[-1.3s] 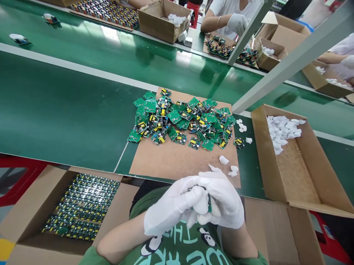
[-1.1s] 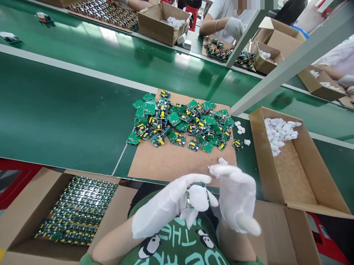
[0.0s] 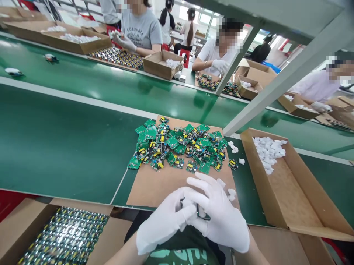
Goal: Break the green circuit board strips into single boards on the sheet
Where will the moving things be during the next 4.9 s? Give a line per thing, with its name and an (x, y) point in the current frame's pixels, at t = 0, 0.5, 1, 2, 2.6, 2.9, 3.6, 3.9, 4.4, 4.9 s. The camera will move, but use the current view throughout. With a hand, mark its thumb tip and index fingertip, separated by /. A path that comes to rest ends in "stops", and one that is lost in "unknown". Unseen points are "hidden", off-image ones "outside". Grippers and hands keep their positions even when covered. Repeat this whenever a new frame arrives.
small green circuit board with white putty: (198, 210) (209, 124) (226, 125) stops
small green circuit board: hidden hidden (144, 156) (144, 169) (183, 189) (183, 189) (192, 187) (197, 198) (196, 198) (197, 204)
lump of white putty: (221, 183) (221, 183) (221, 183) (222, 193) (217, 195) (212, 195) (200, 193) (203, 195) (199, 197) (201, 205)
left hand: (199, 202)/(199, 207) (150, 173)/(146, 159) (145, 158)/(143, 146) (158, 169)/(138, 158) (194, 192)/(186, 178) (193, 194)/(186, 178) (186, 195)/(186, 179) (186, 198)/(192, 191) (192, 201)/(192, 184) (179, 202)/(187, 185)
right hand: (188, 213)/(184, 196) (206, 121)/(207, 123) (226, 164)/(226, 152) (227, 204)/(214, 184) (220, 199)/(212, 199) unknown

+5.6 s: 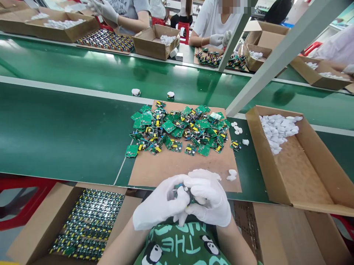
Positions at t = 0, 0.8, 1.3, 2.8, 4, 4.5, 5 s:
small green circuit board: (187, 195) (190, 198) (187, 199) (185, 195) (186, 198) (185, 200) (185, 205)
lump of white putty: (183, 194) (188, 191) (190, 199) (189, 196) (187, 199) (190, 200) (191, 205)
left hand: (190, 193)/(199, 190) (194, 191)/(204, 190) (201, 212)/(202, 205) (200, 208)/(204, 202) (194, 190)/(200, 198) (201, 210)/(203, 211) (190, 191)/(208, 200)
right hand: (189, 210)/(192, 191) (196, 209)/(191, 194) (192, 214)/(189, 200) (196, 207)/(190, 193) (196, 215)/(197, 196) (198, 217)/(194, 192) (201, 215)/(194, 197)

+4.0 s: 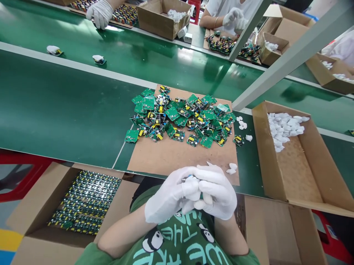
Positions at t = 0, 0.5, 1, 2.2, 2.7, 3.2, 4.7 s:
small green circuit board: (192, 187) (190, 189) (191, 194) (214, 91) (216, 87) stops
small green circuit board: hidden hidden hidden hidden (135, 121) (141, 134) (190, 165)
lump of white putty: (192, 188) (195, 189) (195, 194) hidden (217, 84) stops
lump of white putty: (232, 169) (232, 169) (232, 169) (232, 169) (232, 169) (235, 168) (199, 169)
left hand: (199, 180)/(202, 187) (206, 200)/(206, 201) (196, 181)/(211, 190) (154, 143)/(149, 128) (145, 131)/(139, 124) (142, 135)/(136, 127) (190, 160)/(199, 156)
right hand: (199, 204)/(202, 186) (200, 205)/(199, 181) (203, 205)/(199, 186) (209, 94)/(210, 93) (242, 104)/(243, 95) (231, 168)/(230, 160) (199, 173)/(197, 162)

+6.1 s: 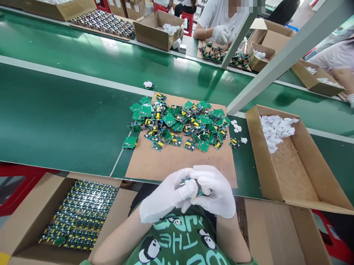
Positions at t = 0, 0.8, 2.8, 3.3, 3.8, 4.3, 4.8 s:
small green circuit board: (194, 188) (179, 194) hidden hidden (190, 207) (211, 200) (201, 197)
lump of white putty: (191, 187) (188, 194) hidden hidden (191, 201) (209, 202) (203, 202)
left hand: (196, 183)/(201, 187) (200, 200)/(205, 199) unknown
right hand: (196, 202)/(196, 182) (193, 205)/(192, 196) unknown

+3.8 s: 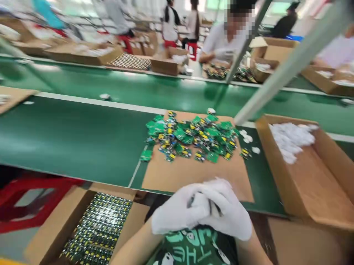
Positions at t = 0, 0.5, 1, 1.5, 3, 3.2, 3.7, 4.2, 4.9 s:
small green circuit board: (198, 202) (214, 198) (208, 198) (211, 201) (218, 112) stops
small green circuit board: hidden (172, 157) (172, 157) (172, 157) (172, 157) (174, 157) (172, 159) (174, 159) (194, 173)
lump of white putty: (200, 202) (215, 198) (210, 201) (210, 204) (219, 109) stops
elongated piece of white putty: hidden (224, 184) (224, 184) (224, 184) (224, 184) (224, 184) (222, 182) (218, 181) (213, 181)
left hand: (215, 220)/(222, 219) (207, 205)/(217, 216) (217, 222)/(215, 223) (214, 203)/(216, 218) (171, 161)/(166, 151) (174, 158)/(168, 147) (172, 162)/(167, 153) (173, 163)/(170, 156) (196, 178)/(194, 168)
right hand: (202, 221)/(200, 196) (211, 232)/(208, 201) (211, 225)/(206, 202) (202, 227)/(200, 209) (218, 110)/(220, 113) (222, 141)/(220, 134) (223, 183)/(218, 174) (221, 190)/(214, 174) (226, 193)/(217, 178)

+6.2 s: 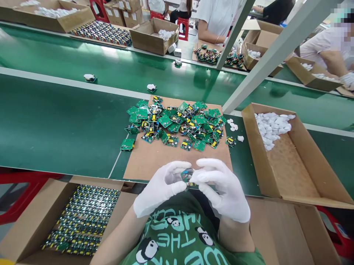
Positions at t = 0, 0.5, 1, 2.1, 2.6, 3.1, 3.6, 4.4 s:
small green circuit board: (189, 177) (189, 178) (189, 183) (188, 192) (184, 190) (189, 195) (185, 193) (191, 197)
elongated piece of white putty: (196, 177) (195, 178) (192, 182) (188, 188) (187, 188) (191, 196) (187, 190) (191, 196)
left hand: (189, 183)/(190, 166) (187, 183)/(192, 168) (186, 182)/(197, 169) (195, 188)/(200, 191) (194, 196)/(196, 195) (192, 184)/(199, 198) (199, 194)/(198, 198) (195, 194)/(195, 207)
right hand: (201, 184)/(198, 181) (197, 181)/(198, 173) (191, 194)/(196, 180) (189, 207)/(189, 190) (187, 203)/(184, 185) (188, 213)/(194, 182) (185, 206)/(184, 187) (194, 217)/(196, 183)

